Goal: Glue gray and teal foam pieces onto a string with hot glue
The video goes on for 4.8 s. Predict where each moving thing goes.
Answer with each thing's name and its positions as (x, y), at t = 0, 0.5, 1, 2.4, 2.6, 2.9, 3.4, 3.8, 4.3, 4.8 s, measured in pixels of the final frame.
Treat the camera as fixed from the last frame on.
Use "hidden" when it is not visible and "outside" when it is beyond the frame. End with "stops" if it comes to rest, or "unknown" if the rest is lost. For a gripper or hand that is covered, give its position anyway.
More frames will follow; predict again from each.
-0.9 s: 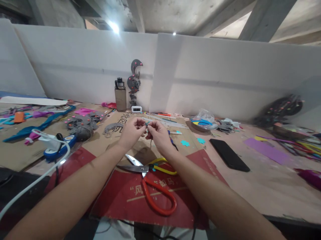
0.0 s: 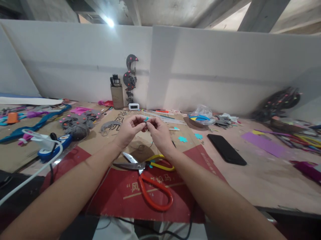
gray and teal foam piece on a string: (146, 121) (145, 123) (146, 124) (147, 126) (147, 126) (146, 125) (146, 126) stops

